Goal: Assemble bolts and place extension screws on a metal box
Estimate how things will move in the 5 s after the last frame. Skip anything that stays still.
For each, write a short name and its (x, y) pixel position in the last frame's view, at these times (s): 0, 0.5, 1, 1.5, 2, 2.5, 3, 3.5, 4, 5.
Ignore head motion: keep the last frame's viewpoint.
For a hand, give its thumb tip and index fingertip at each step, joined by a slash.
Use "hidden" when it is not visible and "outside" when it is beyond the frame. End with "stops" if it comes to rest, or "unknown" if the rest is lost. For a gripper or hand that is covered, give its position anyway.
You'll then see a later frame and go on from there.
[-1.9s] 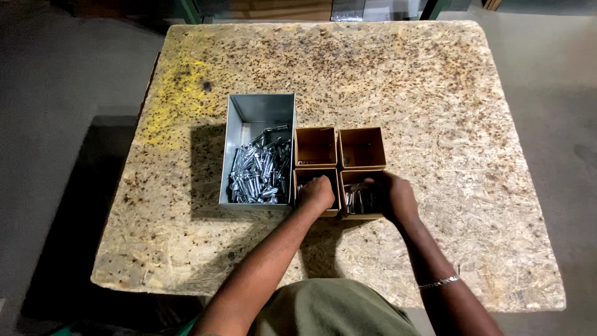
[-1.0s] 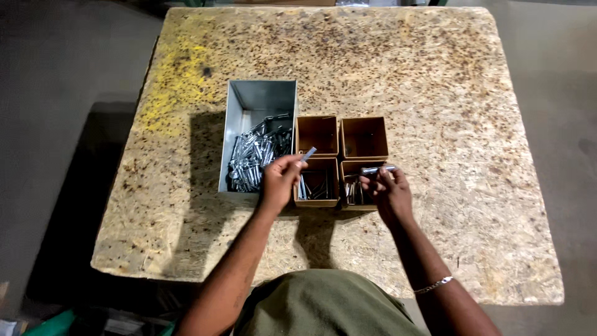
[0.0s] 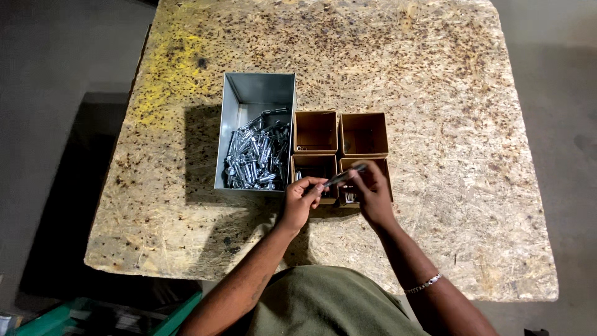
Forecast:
steel anchor sleeve: (340, 177) (300, 183) (289, 182) (284, 181) (288, 183) (287, 184) (287, 186) (284, 182) (285, 181) hidden
threaded steel bolt: (323, 186) (300, 183) (289, 180) (284, 179) (291, 180) (290, 182) (292, 184) (288, 180) (289, 179) (288, 173)
left hand: (322, 185)/(326, 181) (297, 176)/(299, 182) (287, 174)/(291, 180) (281, 175)/(288, 177) (290, 172)/(289, 176) (290, 176)/(292, 181) (290, 179)/(292, 183) (288, 177)/(290, 181) (288, 176)/(290, 180) (283, 176)/(289, 172)
right hand: (356, 170)/(357, 163) (315, 165)/(318, 170) (343, 141)/(345, 139) (355, 139)/(356, 136) (301, 170)/(300, 167) (305, 144)/(311, 135) (301, 149)/(306, 148) (293, 148)/(299, 149) (312, 155)/(313, 148) (295, 174)/(296, 176)

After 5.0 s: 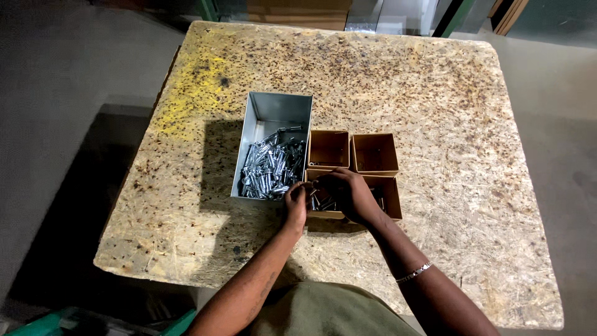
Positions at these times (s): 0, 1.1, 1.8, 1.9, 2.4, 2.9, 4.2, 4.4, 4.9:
threaded steel bolt: (309, 186) (310, 188) (313, 189) (314, 189) (318, 190) (318, 190) (319, 192) (323, 194) (290, 182)
flat steel washer: (312, 185) hidden hidden hidden hidden hidden hidden hidden (295, 179)
small hex nut: (316, 183) (318, 186) (322, 186) (322, 187) (326, 187) (325, 189) hidden hidden (297, 178)
left hand: (303, 188)/(309, 185) (311, 185)/(315, 187) (314, 186)/(316, 191) (315, 186)/(316, 192) (314, 186)/(316, 192) (318, 184)/(318, 194) (314, 190)/(318, 196) (316, 191)/(318, 201) (291, 188)/(290, 186)
right hand: (321, 185)/(322, 187) (331, 190)/(325, 190) (328, 183)/(337, 184) (329, 186)/(331, 182) (339, 206)/(339, 169) (335, 198)/(332, 184) (330, 195)/(330, 189) (328, 188)/(333, 206) (361, 183)/(357, 200)

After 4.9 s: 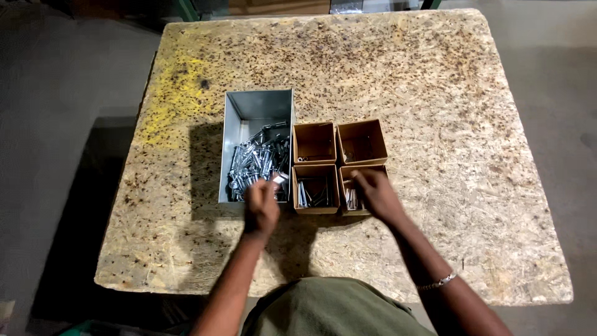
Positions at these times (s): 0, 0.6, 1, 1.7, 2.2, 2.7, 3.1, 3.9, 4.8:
steel anchor sleeve: (277, 181) (257, 191) stops
steel anchor sleeve: hidden hidden hidden (363, 166) (358, 163) (311, 193) (300, 193) (311, 180) (312, 194)
threaded steel bolt: hidden hidden hidden hidden (330, 175) (312, 192) (300, 192) (311, 176) (316, 191)
left hand: (279, 187)/(278, 185) (322, 186)/(324, 179) (324, 188)/(322, 185) (325, 191)/(326, 191) (324, 184)/(332, 173) (312, 180)/(325, 181) (292, 169)/(319, 181) (306, 178)/(319, 193) (313, 183)/(312, 188)
right hand: (348, 175)/(346, 193) (359, 195)/(359, 193) (363, 194)/(362, 185) (366, 173)/(373, 166) (364, 163)/(370, 153) (314, 196)/(315, 183) (359, 140)/(359, 144) (344, 147)/(344, 143) (317, 176)/(317, 177)

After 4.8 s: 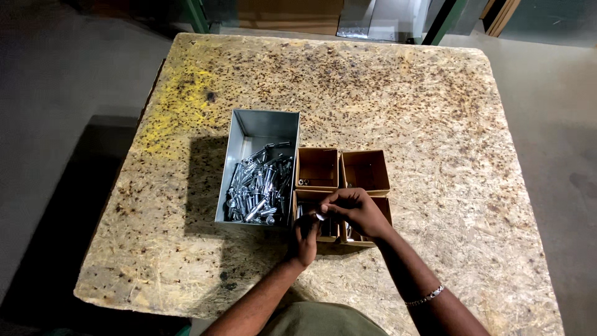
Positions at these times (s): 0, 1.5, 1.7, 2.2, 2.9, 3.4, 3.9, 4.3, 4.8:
left hand: (314, 209)/(312, 213) (308, 221)/(307, 235) (308, 220)/(308, 235) (316, 212)/(315, 229) (315, 214)/(315, 233) (319, 213)/(320, 233) (322, 216)/(338, 227) (321, 218)/(318, 235) (323, 218)/(328, 233)
right hand: (321, 206)/(320, 206) (307, 174)/(306, 177) (313, 176)/(321, 178) (326, 218)/(322, 216) (325, 225)/(318, 219) (322, 227)/(327, 225) (321, 218)/(341, 232) (338, 229)/(334, 201) (332, 223)/(338, 206)

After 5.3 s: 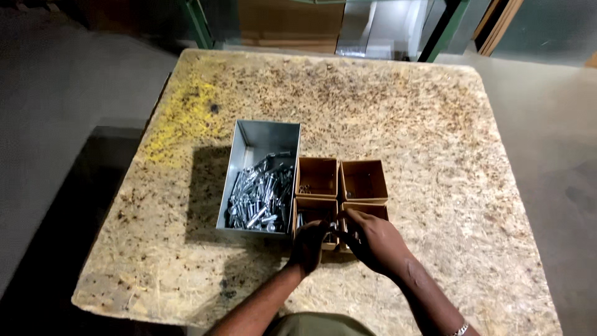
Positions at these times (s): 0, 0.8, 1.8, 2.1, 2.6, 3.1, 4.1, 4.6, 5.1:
steel anchor sleeve: hidden (330, 236) (236, 184) stops
steel anchor sleeve: hidden hidden hidden hidden hidden (357, 222) (378, 202) (356, 208) (325, 226)
threaded steel bolt: hidden hidden hidden hidden hidden hidden (319, 222) (332, 222) (326, 226)
left hand: (328, 219)/(328, 240) (335, 233)/(330, 241) (311, 217)/(308, 204) (322, 228)/(319, 232) (320, 222)/(318, 228) (317, 228)/(319, 225) (320, 221)/(322, 206) (328, 228)/(334, 215) (316, 213)/(322, 209)
right hand: (341, 237)/(343, 219) (346, 224)/(348, 244) (365, 236)/(360, 226) (356, 234)/(346, 222) (357, 230)/(353, 226) (362, 240)/(357, 212) (380, 202)/(384, 193) (357, 209)/(366, 194) (331, 222)/(335, 208)

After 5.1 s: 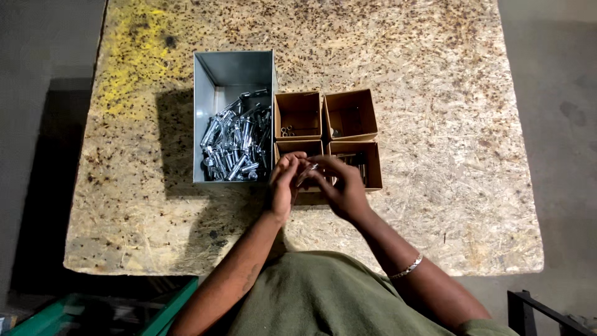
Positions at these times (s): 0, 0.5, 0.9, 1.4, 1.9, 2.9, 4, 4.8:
steel anchor sleeve: (306, 174) (292, 161) (295, 162) (294, 165) (291, 171) (288, 172) hidden hidden
threaded steel bolt: (307, 173) (294, 156) (297, 158) (297, 159) (294, 166) (295, 167) hidden hidden
flat steel washer: hidden hidden hidden (300, 152) (296, 164) (296, 166) hidden hidden
left hand: (295, 159)/(303, 153) (291, 157)/(303, 161) (295, 160)/(304, 161) (296, 161)/(302, 167) (293, 170)/(298, 173) (292, 166)/(297, 179) (309, 170)/(312, 181) (303, 174)/(305, 186)
right hand: (312, 169)/(315, 153) (343, 122)/(344, 121) (341, 131)/(339, 130) (302, 149)/(302, 139) (290, 135)/(293, 132) (297, 142)/(287, 123) (316, 182)/(308, 169) (321, 182)/(314, 158)

